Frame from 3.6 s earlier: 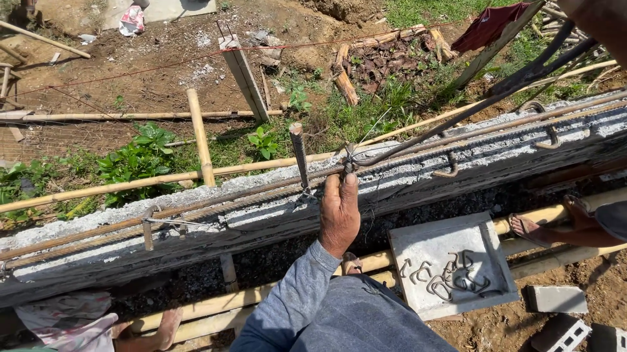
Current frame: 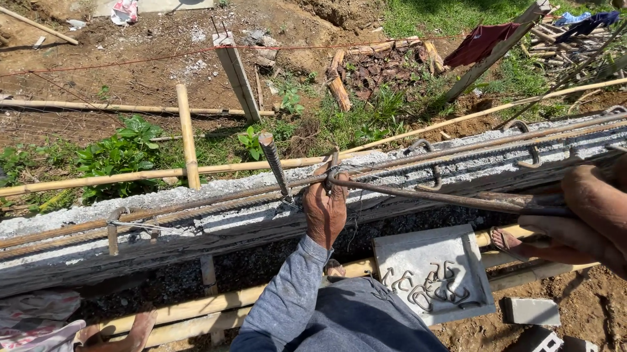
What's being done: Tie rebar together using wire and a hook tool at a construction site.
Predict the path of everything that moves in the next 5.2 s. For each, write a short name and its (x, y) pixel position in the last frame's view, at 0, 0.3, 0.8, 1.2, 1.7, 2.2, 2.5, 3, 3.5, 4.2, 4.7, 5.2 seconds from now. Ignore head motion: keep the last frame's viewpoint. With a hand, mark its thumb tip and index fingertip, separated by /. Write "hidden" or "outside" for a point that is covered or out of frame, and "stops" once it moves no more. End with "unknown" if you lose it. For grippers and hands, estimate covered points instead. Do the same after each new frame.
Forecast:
steel rod hook tool: (456, 199) (459, 160) (461, 180) (467, 124) (401, 87) (384, 99) (385, 103) (381, 99) (404, 86) (437, 176) (379, 204) (384, 200)
twisted tie wire: (335, 171) (331, 176) (335, 174) (335, 178) (350, 164) (370, 147) (368, 144) (369, 137) (376, 151) stops
left hand: (343, 179)/(341, 178) (342, 184)/(334, 171) (347, 188)/(332, 163) (348, 198)/(326, 166) (366, 211)/(364, 175) (377, 169)/(364, 153) (369, 146)/(356, 151) (366, 147)/(356, 149) (339, 185)/(331, 158) (359, 238)/(347, 244) (367, 232)/(355, 231) (371, 232)/(365, 232)
right hand: (584, 239)/(566, 226) (545, 177)/(559, 188) (533, 203)/(535, 226) (527, 191)/(534, 202) (434, 142)/(437, 147) (423, 143)/(434, 149) (424, 145)/(433, 148) (425, 145)/(434, 149) (445, 145)/(444, 150) (440, 238)/(439, 238) (380, 228)/(378, 221) (377, 222)/(383, 218)

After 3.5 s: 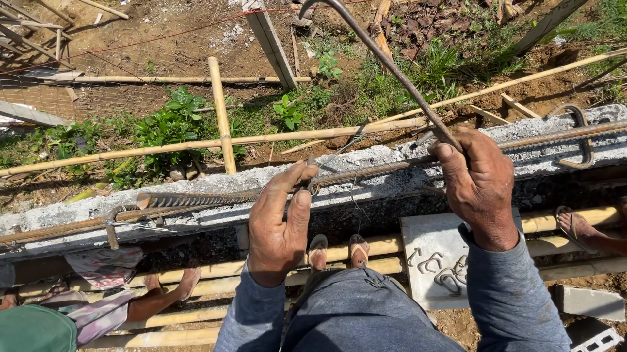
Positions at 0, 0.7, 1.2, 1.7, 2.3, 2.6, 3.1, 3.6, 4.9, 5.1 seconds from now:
steel rod hook tool: (397, 72) (444, 173) (383, 196) (392, 190) (447, 172) (443, 169) (423, 189) (577, 164) (370, 115) (365, 107)
length of thin tie wire: hidden (359, 224) (368, 216) (374, 215) (399, 213) (398, 212) (387, 215) (450, 198) (345, 170) (336, 157)
left hand: (303, 193)/(300, 161) (349, 236)/(339, 239) (371, 223)/(359, 220) (374, 224)/(370, 223) (388, 231)/(381, 235) (386, 231)/(381, 232) (376, 217)/(367, 227) (363, 221)/(355, 216) (303, 161)/(323, 161) (299, 140)/(318, 141)
right hand: (440, 146)/(443, 149) (437, 244)/(438, 243) (381, 222)/(381, 214) (382, 214)/(390, 209) (410, 212)/(408, 211) (415, 214)/(411, 207) (410, 232)/(410, 231) (488, 222)/(481, 214) (363, 181)/(361, 178) (353, 174)/(351, 171)

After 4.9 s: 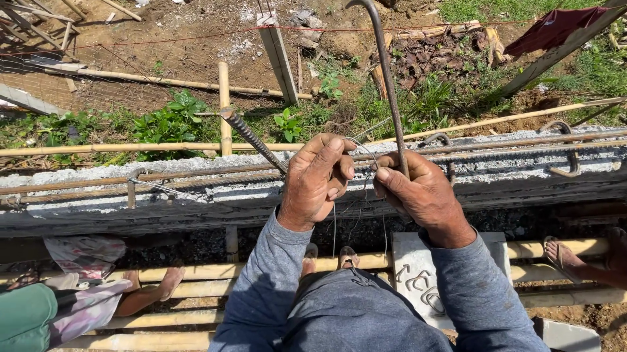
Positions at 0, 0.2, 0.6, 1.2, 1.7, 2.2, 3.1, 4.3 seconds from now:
steel rod hook tool: (394, 108) (389, 100) (409, 117) (378, 170) (341, 177) (307, 218) (353, 193) (365, 177)
length of thin tie wire: (366, 156) (359, 144) (366, 157) (378, 229) (345, 238) (324, 230) (337, 235) (335, 225)
left hand: (330, 142)/(348, 145) (329, 122)/(346, 125) (329, 144)/(348, 136) (354, 215)/(353, 207) (335, 232)/(342, 222) (293, 198)/(289, 191) (305, 200)/(303, 194) (327, 216)/(327, 201)
right hand: (382, 169)/(379, 168) (372, 162)/(369, 161) (380, 176)/(374, 172) (397, 235)/(390, 244) (340, 252)/(329, 221) (335, 247)/(354, 248) (361, 250)/(354, 259) (365, 233)/(354, 243)

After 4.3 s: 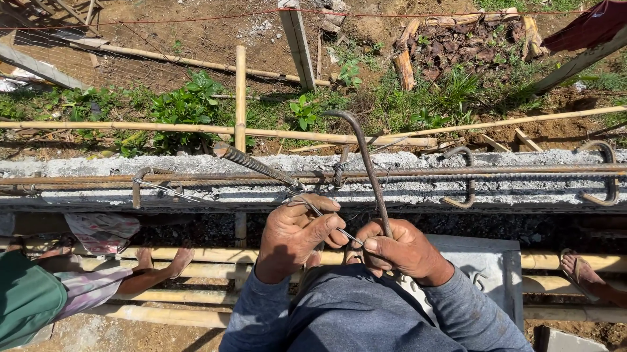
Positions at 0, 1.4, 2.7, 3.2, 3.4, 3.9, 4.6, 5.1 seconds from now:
steel rod hook tool: (373, 182) (352, 194) (369, 190) (395, 199) (386, 199) (370, 171) (371, 155) (371, 151)
length of thin tie wire: (338, 229) (328, 224) (344, 238) (371, 197) (361, 197) (351, 214) (338, 196) (336, 192)
left hand: (330, 220)/(332, 204) (308, 204)/(321, 209) (329, 221)/(332, 210) (322, 215)/(313, 207) (319, 208)/(306, 205) (305, 206)/(293, 204) (330, 195)/(325, 171) (336, 202)/(325, 186)
right hand: (369, 239)/(357, 248) (360, 248)/(343, 231) (368, 257)/(358, 241) (397, 247)/(395, 228) (394, 239)/(394, 225) (374, 214)/(376, 194) (355, 196)/(359, 186) (351, 195)/(352, 186)

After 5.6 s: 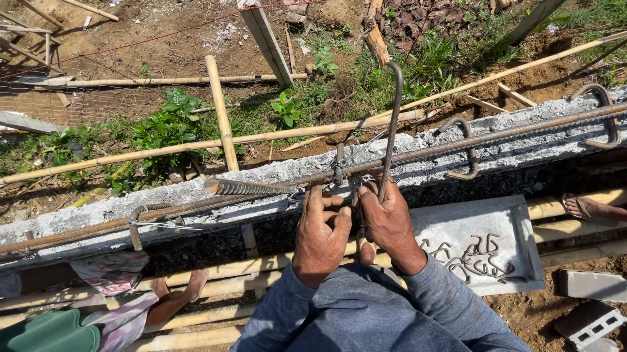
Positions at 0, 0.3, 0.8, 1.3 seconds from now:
steel rod hook tool: (390, 147) (390, 148) (385, 148) (380, 157)
left hand: (347, 209)/(322, 183) (350, 210)/(322, 184) (329, 201)/(319, 188) (319, 195)/(317, 191)
right hand: (363, 190)/(362, 185) (363, 193)/(356, 182) (363, 198)/(353, 185) (372, 227)/(357, 187)

